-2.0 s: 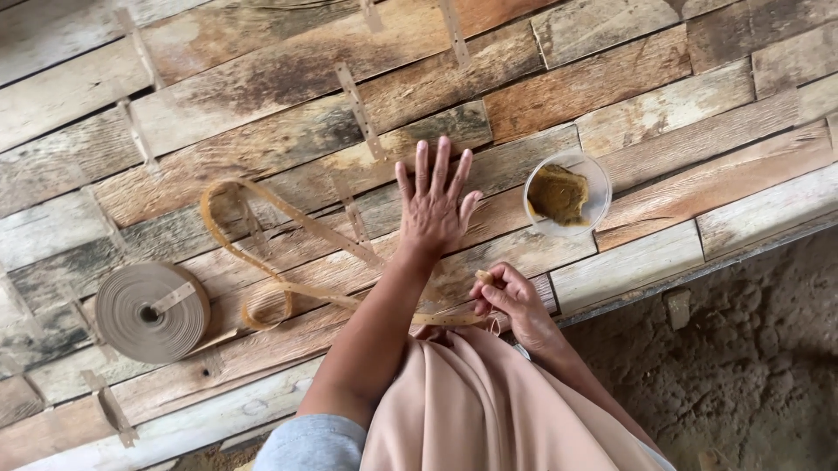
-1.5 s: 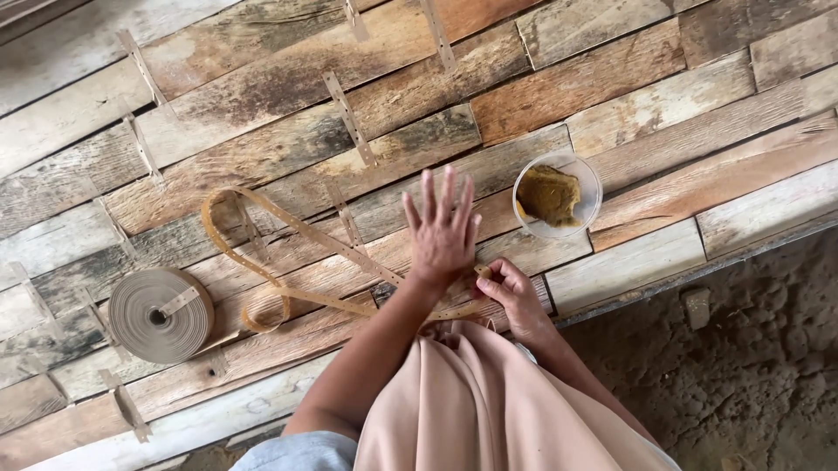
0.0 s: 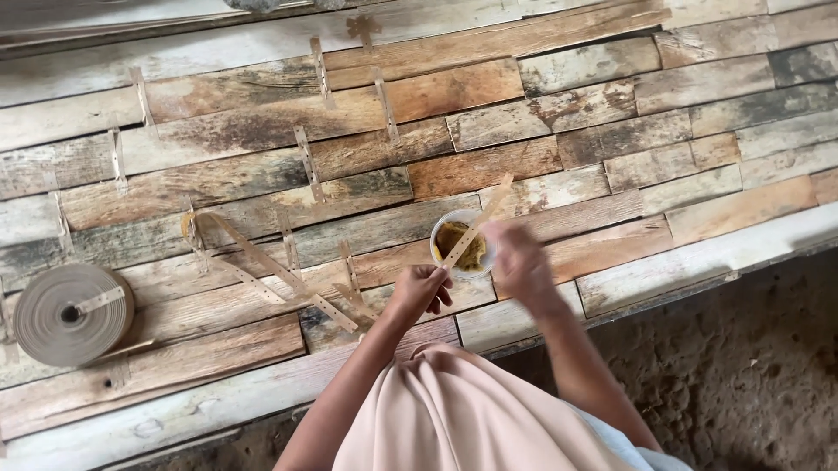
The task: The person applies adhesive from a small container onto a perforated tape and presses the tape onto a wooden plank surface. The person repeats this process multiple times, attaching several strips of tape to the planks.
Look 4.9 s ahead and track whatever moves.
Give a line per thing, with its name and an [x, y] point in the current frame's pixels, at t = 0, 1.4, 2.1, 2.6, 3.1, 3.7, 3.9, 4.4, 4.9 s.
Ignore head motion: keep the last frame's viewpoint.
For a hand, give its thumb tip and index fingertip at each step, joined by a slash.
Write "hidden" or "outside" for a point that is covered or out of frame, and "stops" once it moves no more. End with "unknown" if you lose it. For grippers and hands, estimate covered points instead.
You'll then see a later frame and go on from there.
perforated brown tape strip: [268, 262] [267, 306] [320, 258] [316, 247] [294, 249] [369, 264] [370, 263] [374, 269] [309, 266]
small clear plastic adhesive container: [463, 243] [463, 243] [526, 209] [531, 194] stops
left hand: [448, 270]/[452, 287] [373, 322]/[405, 323] [493, 216]/[488, 210] [395, 180]/[391, 153] [395, 185]/[386, 142] [396, 175]/[406, 138] [395, 173]/[410, 142] [400, 177]/[412, 149] [414, 176]/[411, 153]
right hand: [495, 258]/[487, 246] [456, 267]/[454, 243] [505, 309]/[489, 303] [457, 182]/[447, 163] [411, 172]/[403, 161] [412, 177]/[411, 171] [421, 191]/[430, 190] [417, 213]/[421, 223] [406, 211]/[408, 220]

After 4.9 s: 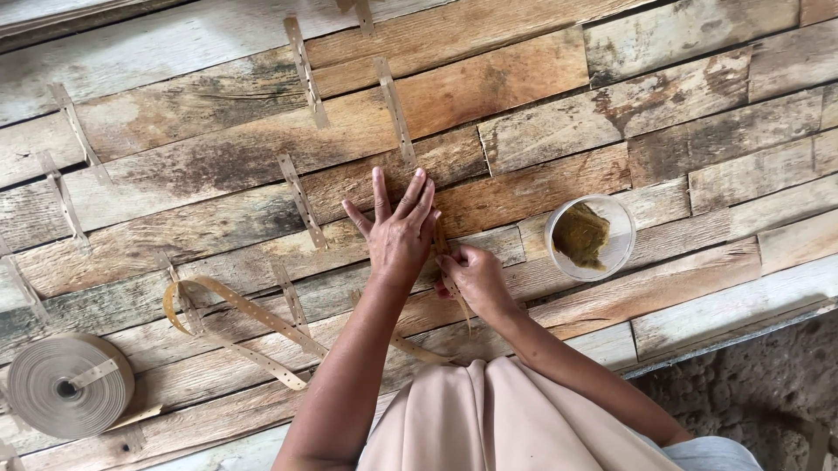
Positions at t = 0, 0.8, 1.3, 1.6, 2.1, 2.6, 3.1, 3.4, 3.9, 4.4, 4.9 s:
perforated brown tape strip: [314, 345] [301, 340] [292, 336] [294, 344] [297, 336] [291, 336] [290, 340] [302, 334] [316, 333] [333, 358] [405, 410]
left hand: [436, 213]/[431, 183] [446, 249]/[433, 185] [445, 262]/[432, 184] [453, 263]/[432, 190] [444, 257]/[402, 180] [432, 255]/[407, 183] [425, 228]/[404, 161] [468, 157]/[449, 115] [491, 211]/[480, 170] [550, 291]/[558, 275] [561, 290]/[560, 306]
right hand: [427, 260]/[430, 269] [437, 262]/[438, 272] [447, 267]/[445, 278] [443, 271]/[443, 279] [434, 209]/[468, 195] [418, 189]/[451, 184] [451, 280]/[455, 274] [452, 314]/[454, 310] [479, 328]/[472, 327] [590, 283]/[593, 276] [711, 197]/[757, 169]

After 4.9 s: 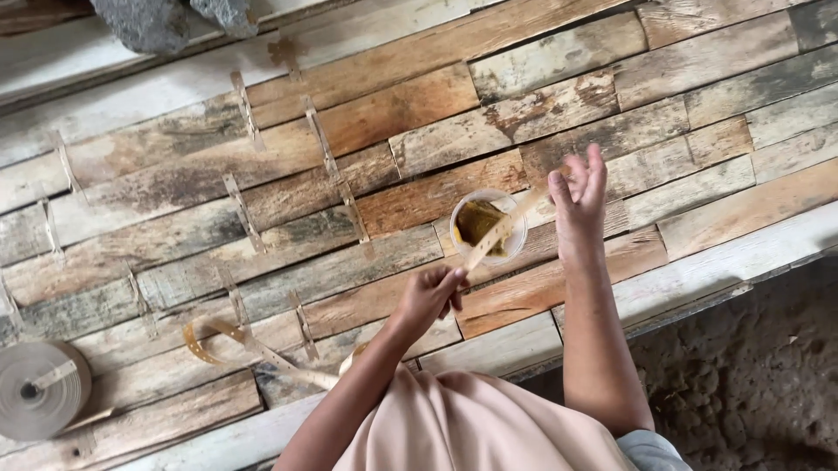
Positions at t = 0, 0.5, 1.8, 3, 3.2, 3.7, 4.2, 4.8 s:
perforated brown tape strip: [314, 377] [332, 354] [214, 389] [114, 404] [75, 417] [148, 349] stops
left hand: [462, 268]/[466, 285] [469, 252]/[474, 273] [114, 384]/[96, 365] [253, 380]/[256, 346] [228, 387]/[229, 358] [215, 403]/[219, 373] [224, 397]/[237, 361] [244, 371]/[244, 353]
right hand: [557, 169]/[597, 147] [503, 273]/[467, 235] [328, 371]/[320, 370] [297, 430]/[300, 423] [233, 452]/[237, 439] [254, 378]/[255, 383] [261, 377]/[264, 383] [253, 425]/[256, 435]

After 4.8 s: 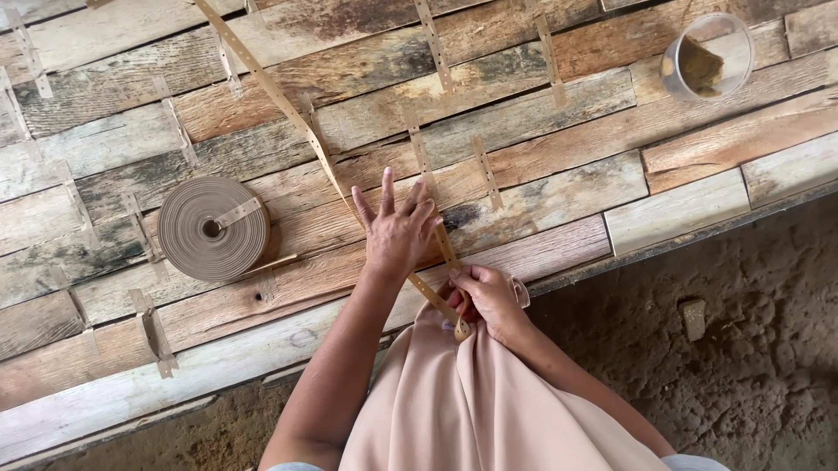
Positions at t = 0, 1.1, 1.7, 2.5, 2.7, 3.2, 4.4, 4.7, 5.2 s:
perforated brown tape strip: [340, 190] [343, 196] [338, 190] [342, 208] [340, 209] [327, 224] [327, 224] [328, 226] [315, 210]
left hand: [437, 219]/[433, 202] [444, 233]/[439, 207] [452, 246]/[441, 212] [415, 269]/[426, 258] [412, 275]/[411, 274] [392, 293]/[398, 284] [384, 299]/[389, 280] [412, 233]/[422, 221] [426, 217]/[445, 216]
right hand: [450, 271]/[451, 284] [443, 269]/[445, 278] [453, 277]/[452, 286] [451, 277]/[449, 286] [448, 268]/[448, 283] [455, 270]/[467, 266] [426, 261]/[423, 245] [431, 260]/[429, 247] [455, 267]/[467, 258]

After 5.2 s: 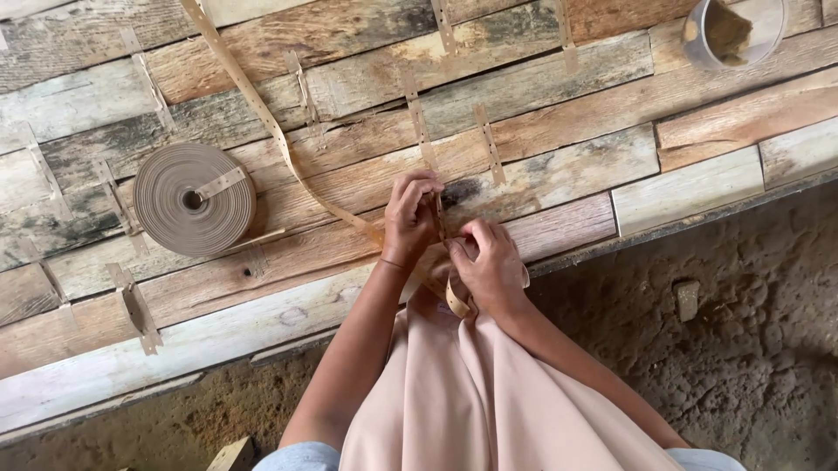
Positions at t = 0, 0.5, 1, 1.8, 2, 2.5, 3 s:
left hand: [421, 190]/[442, 189] [434, 212]/[460, 193] [441, 217]/[452, 187] [452, 231]/[453, 185] [452, 230]/[453, 185] [456, 232]/[454, 185] [448, 252]/[452, 185]
right hand: [451, 245]/[463, 235] [451, 266]/[459, 249] [440, 270]/[459, 246] [445, 254]/[448, 264] [447, 258]/[454, 266] stops

